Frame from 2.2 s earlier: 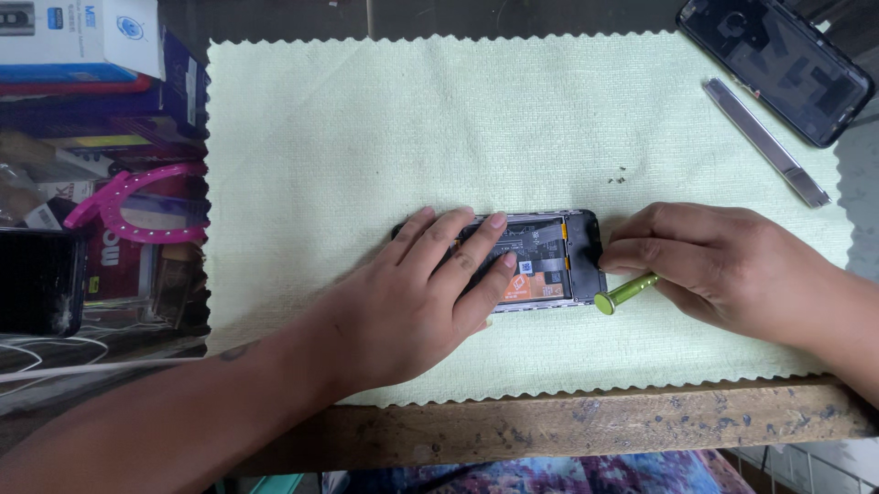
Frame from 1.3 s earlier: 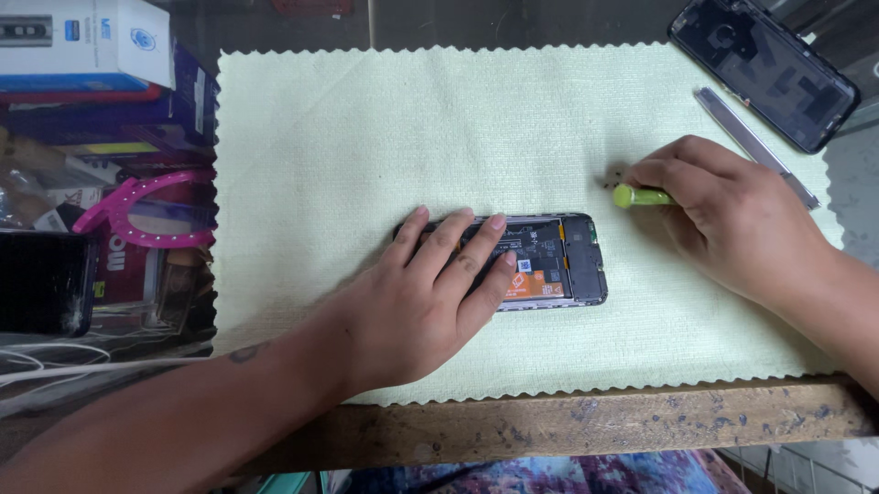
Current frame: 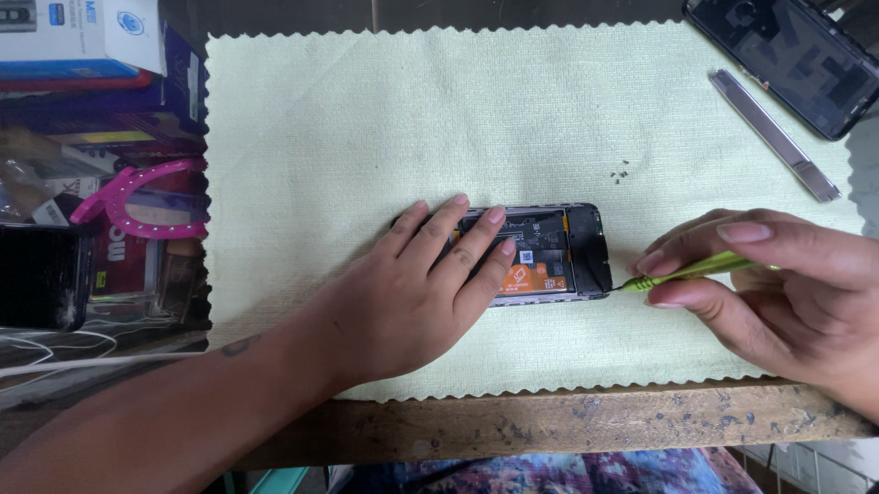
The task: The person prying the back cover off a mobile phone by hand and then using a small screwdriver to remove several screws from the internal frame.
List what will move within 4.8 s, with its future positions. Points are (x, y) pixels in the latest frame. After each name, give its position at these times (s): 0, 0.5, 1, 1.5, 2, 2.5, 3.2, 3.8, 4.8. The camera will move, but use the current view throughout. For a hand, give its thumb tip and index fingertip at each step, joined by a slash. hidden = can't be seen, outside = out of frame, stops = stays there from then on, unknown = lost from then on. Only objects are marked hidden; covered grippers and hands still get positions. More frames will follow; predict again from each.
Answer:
small green screwdriver: (694, 269) (679, 292) (689, 312) (697, 309) (685, 302) (682, 295) (683, 298) (685, 331) (684, 312)
right hand: (679, 305)/(727, 230) (667, 349)/(674, 298) (688, 359)/(688, 344) (706, 346)/(705, 337) (687, 350)/(674, 347) (665, 352)/(667, 327) (695, 330)/(686, 326) (675, 380)/(683, 374) (680, 349)/(674, 355)

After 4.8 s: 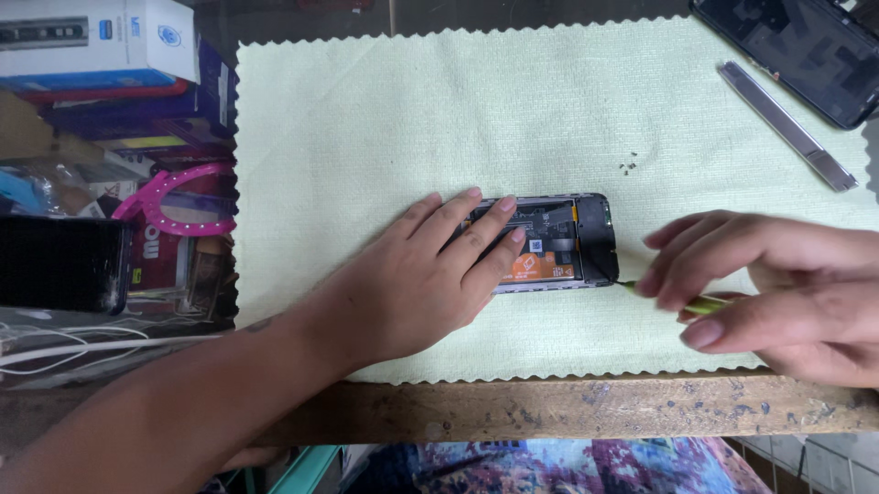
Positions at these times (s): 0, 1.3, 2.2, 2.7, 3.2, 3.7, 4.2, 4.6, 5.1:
small green screwdriver: (698, 303) (708, 279) (708, 287) (703, 285) (695, 181) (738, 272) (698, 274) (694, 272) (665, 302)
right hand: (694, 342)/(686, 345) (700, 329)/(700, 313) (677, 310)/(629, 278) (676, 296)/(637, 276) (674, 180)/(661, 148) (717, 289)/(721, 243) (713, 293)/(716, 249) (709, 294)/(706, 257) (656, 356)/(640, 326)

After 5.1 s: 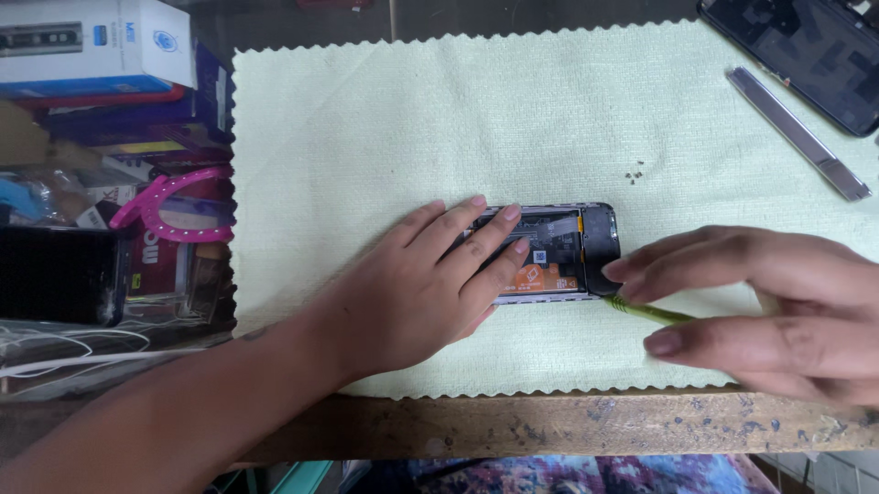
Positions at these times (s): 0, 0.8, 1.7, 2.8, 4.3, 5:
small green screwdriver: (665, 317) (666, 319) hidden (649, 304) (630, 305) (691, 251)
right hand: (656, 371)/(639, 342) (661, 366)/(638, 345) (675, 313)/(643, 305) (668, 349)/(644, 336) (640, 302)/(603, 271) (694, 248)/(662, 231)

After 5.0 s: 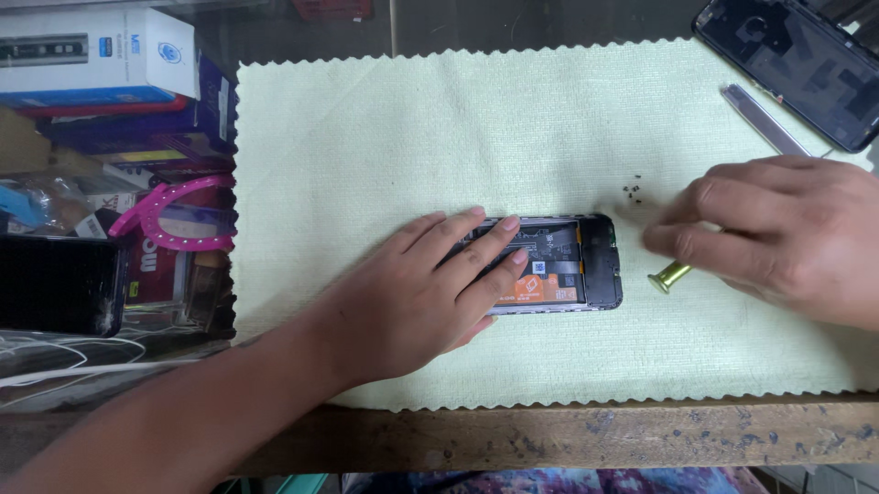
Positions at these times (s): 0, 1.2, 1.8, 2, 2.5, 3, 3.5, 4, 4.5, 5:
small green screwdriver: (685, 262) (631, 269) (630, 277) (623, 282) (652, 138) (637, 283) (789, 211) (640, 228) (527, 274) (647, 245)
left hand: (487, 315)/(512, 256) (487, 313)/(509, 256) (486, 311)/(509, 255) (487, 309)/(510, 254) (484, 315)/(512, 255) (486, 317)/(512, 257) (485, 323)/(513, 256) (488, 323)/(514, 253) (491, 314)/(488, 280) (485, 304)/(528, 270)
right hand: (688, 259)/(657, 242) (656, 254)/(595, 251) (660, 256)/(601, 256) (657, 260)/(603, 256) (626, 259)/(564, 264) (668, 252)/(608, 254) (721, 222)/(682, 223) (611, 264)/(617, 242) (556, 305)/(558, 274) (652, 248)/(614, 234)

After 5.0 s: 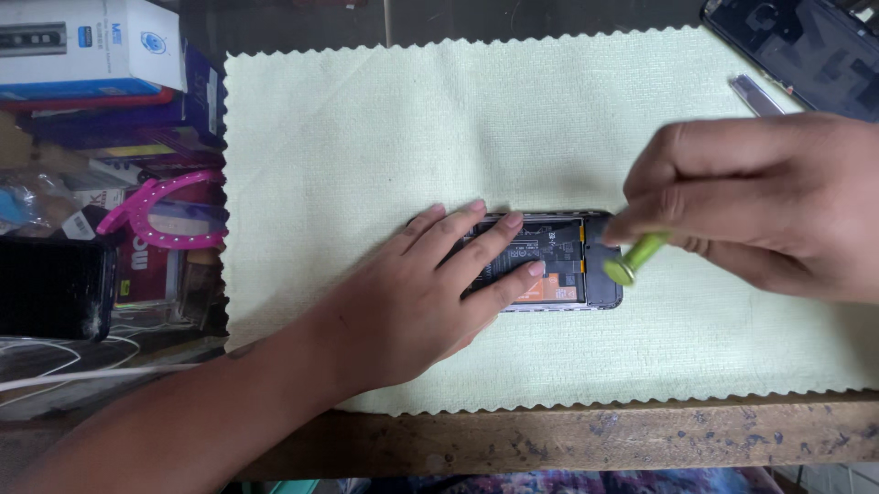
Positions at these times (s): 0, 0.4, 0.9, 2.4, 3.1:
small green screwdriver: (654, 242) (692, 291) (689, 314) (664, 323) (652, 319)
right hand: (658, 245)/(620, 231) (673, 284)/(640, 271) (680, 288)/(641, 277) (681, 288)/(648, 273) (658, 277)/(575, 267)

